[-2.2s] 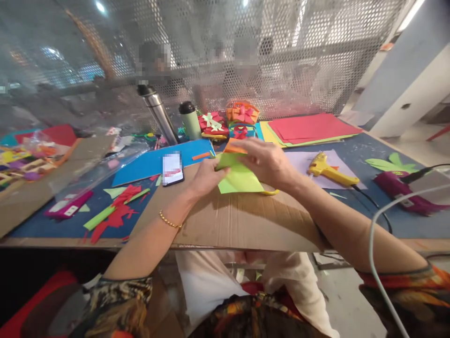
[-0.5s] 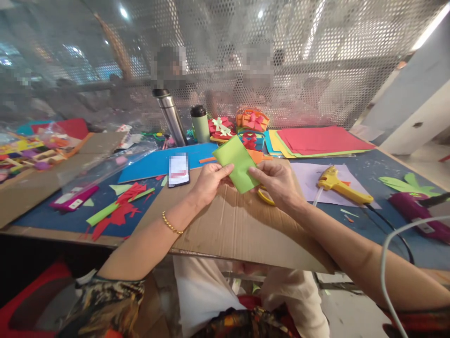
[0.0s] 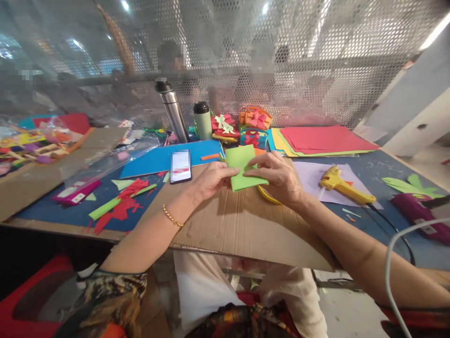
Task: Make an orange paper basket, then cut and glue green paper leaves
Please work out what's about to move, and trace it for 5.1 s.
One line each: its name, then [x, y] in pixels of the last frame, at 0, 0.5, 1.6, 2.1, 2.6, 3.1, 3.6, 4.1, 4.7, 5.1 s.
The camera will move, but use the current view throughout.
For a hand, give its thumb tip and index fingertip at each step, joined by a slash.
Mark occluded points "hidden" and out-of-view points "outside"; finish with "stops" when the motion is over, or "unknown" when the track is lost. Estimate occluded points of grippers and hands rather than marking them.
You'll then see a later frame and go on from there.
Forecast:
folded light green paper sheet: [243, 167] [252, 166] [251, 165] [254, 169] [248, 175] [246, 173] [243, 170] [248, 188] [254, 171] [253, 176]
left hand: [245, 169]/[238, 175] [250, 169]/[250, 175] [251, 166]/[246, 176] [255, 169]/[248, 181] [244, 164]/[236, 177] [245, 160]/[232, 174] [238, 156]/[226, 173] [250, 170]/[236, 183] [250, 170]/[242, 183] [254, 169]/[244, 183]
right hand: [250, 173]/[242, 177] [246, 170]/[248, 169] [248, 166]/[256, 165] [250, 165]/[259, 175] [243, 171]/[252, 178] unknown

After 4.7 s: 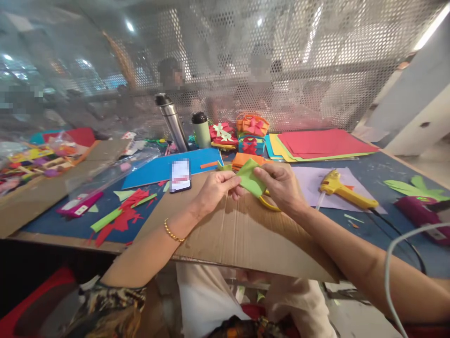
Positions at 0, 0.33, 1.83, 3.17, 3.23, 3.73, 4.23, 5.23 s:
folded light green paper sheet: [251, 178] [250, 183] [260, 203] [250, 179] [249, 179] [251, 188] [251, 183] [252, 184]
left hand: [247, 177]/[240, 191] [250, 176]/[242, 190] [266, 194]/[257, 204] [261, 195]/[254, 205] [260, 196]/[254, 206] [255, 194]/[246, 200] [248, 187]/[243, 194] [252, 188]/[246, 198]
right hand: [248, 166]/[266, 185] [247, 173]/[258, 188] [246, 182]/[265, 195] [242, 185]/[254, 193] [242, 186]/[253, 194] [244, 194]/[256, 198] [247, 181]/[259, 191] [244, 188]/[260, 201]

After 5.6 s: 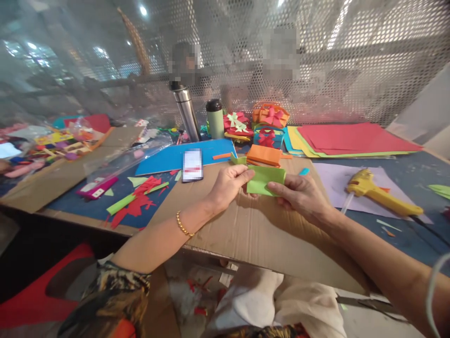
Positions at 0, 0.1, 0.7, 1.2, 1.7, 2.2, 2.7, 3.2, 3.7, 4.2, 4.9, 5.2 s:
folded light green paper sheet: [266, 180] [268, 181] [269, 182] [270, 180] [270, 176] [267, 180] [268, 173] [256, 166] [255, 167] [244, 154] [249, 158] [262, 172]
scissors with yellow and red handles: [287, 201] [287, 201] [287, 201] [287, 201] [287, 201] [287, 201] [287, 201] [287, 186] [287, 194] [305, 173] [312, 178] [320, 169]
left hand: [265, 166]/[253, 185] [266, 166]/[254, 184] [268, 169]/[263, 184] [276, 189]/[269, 194] [270, 181]/[269, 193] [272, 182]/[268, 194] [272, 181]/[268, 184] [260, 173]/[257, 177] [259, 173]/[255, 178] [249, 160]/[244, 167] [256, 164]/[247, 175] [268, 179]/[256, 187]
right hand: [263, 183]/[277, 200] [264, 183]/[281, 201] [265, 185]/[283, 202] [267, 183]/[280, 202] [271, 178]/[281, 198] [266, 178]/[280, 200] [274, 167]/[290, 193] [289, 182]/[294, 188] [286, 195]/[285, 185] [291, 192]/[288, 176] [285, 182]/[289, 175] [289, 175]/[289, 164]

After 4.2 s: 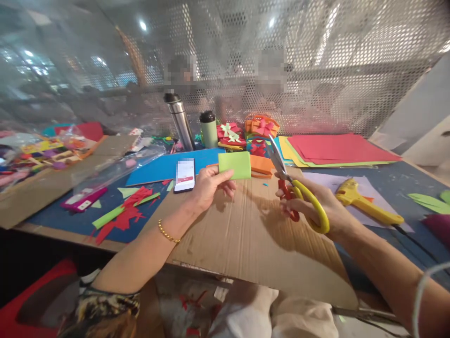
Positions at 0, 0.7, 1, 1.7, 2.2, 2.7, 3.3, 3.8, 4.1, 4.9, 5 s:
folded light green paper sheet: [235, 165] [239, 170] [251, 184] [262, 197] [263, 196] [261, 199] [237, 167] [242, 174] stops
scissors with yellow and red handles: [292, 186] [297, 192] [302, 183] [299, 185] [300, 183] [297, 186] [290, 195] [293, 196] [291, 195] [280, 203] [281, 204]
left hand: [240, 172]/[236, 178] [246, 176]/[237, 186] [257, 191]/[246, 199] [268, 205]/[253, 216] [270, 204]/[253, 214] [270, 200]/[260, 204] [241, 167]/[238, 171] [244, 175]/[239, 179] [243, 172]/[239, 175] stops
right hand: [280, 204]/[277, 187] [273, 194]/[278, 187] [277, 187]/[278, 176] [270, 194]/[275, 179] [270, 194]/[276, 179] [269, 193]/[273, 180] [267, 199]/[271, 190] [267, 198]/[270, 189] [267, 199]/[271, 190] [274, 218]/[262, 203] [274, 218]/[261, 205]

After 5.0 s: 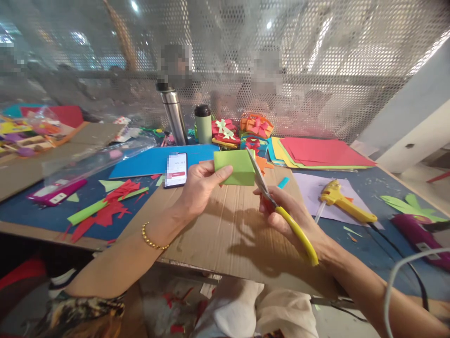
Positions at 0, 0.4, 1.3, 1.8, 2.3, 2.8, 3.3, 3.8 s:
folded light green paper sheet: [235, 167] [234, 167] [235, 167] [234, 168] [256, 225] [260, 201] [249, 184] [233, 161]
scissors with yellow and red handles: [273, 201] [272, 201] [271, 200] [271, 200] [301, 194] [299, 188] [298, 186] [281, 201]
left hand: [236, 166]/[233, 173] [237, 166]/[231, 177] [236, 167]/[227, 181] [236, 167]/[228, 179] [255, 223]/[249, 225] [264, 214]/[255, 215] [254, 196]/[244, 198] [240, 173]/[233, 173]
right hand: [267, 214]/[253, 202] [265, 214]/[253, 201] [264, 214]/[253, 201] [264, 213]/[253, 200] [265, 202]/[271, 183] [264, 192]/[272, 176] [268, 188]/[276, 176] [260, 211]/[258, 194]

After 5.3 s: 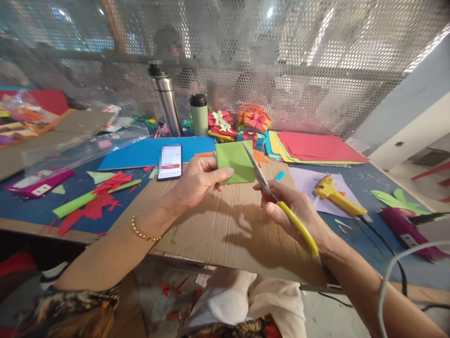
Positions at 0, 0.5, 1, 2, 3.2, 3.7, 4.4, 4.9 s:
folded light green paper sheet: [235, 162] [235, 163] [235, 163] [236, 163] [236, 164] [235, 167] [239, 175] [238, 176]
scissors with yellow and red handles: [274, 197] [273, 197] [274, 197] [275, 197] [280, 199] [281, 200] stops
left hand: [240, 174]/[233, 179] [239, 174]/[233, 179] [238, 174]/[236, 178] [242, 174]/[235, 179] [238, 177]/[231, 180] [234, 179]/[226, 181] [238, 186]/[226, 189] [238, 187]/[225, 188]
right hand: [260, 203]/[253, 194] [260, 202]/[253, 195] [260, 202]/[254, 195] [257, 205]/[253, 195] [259, 210]/[258, 198] [263, 211]/[257, 196] stops

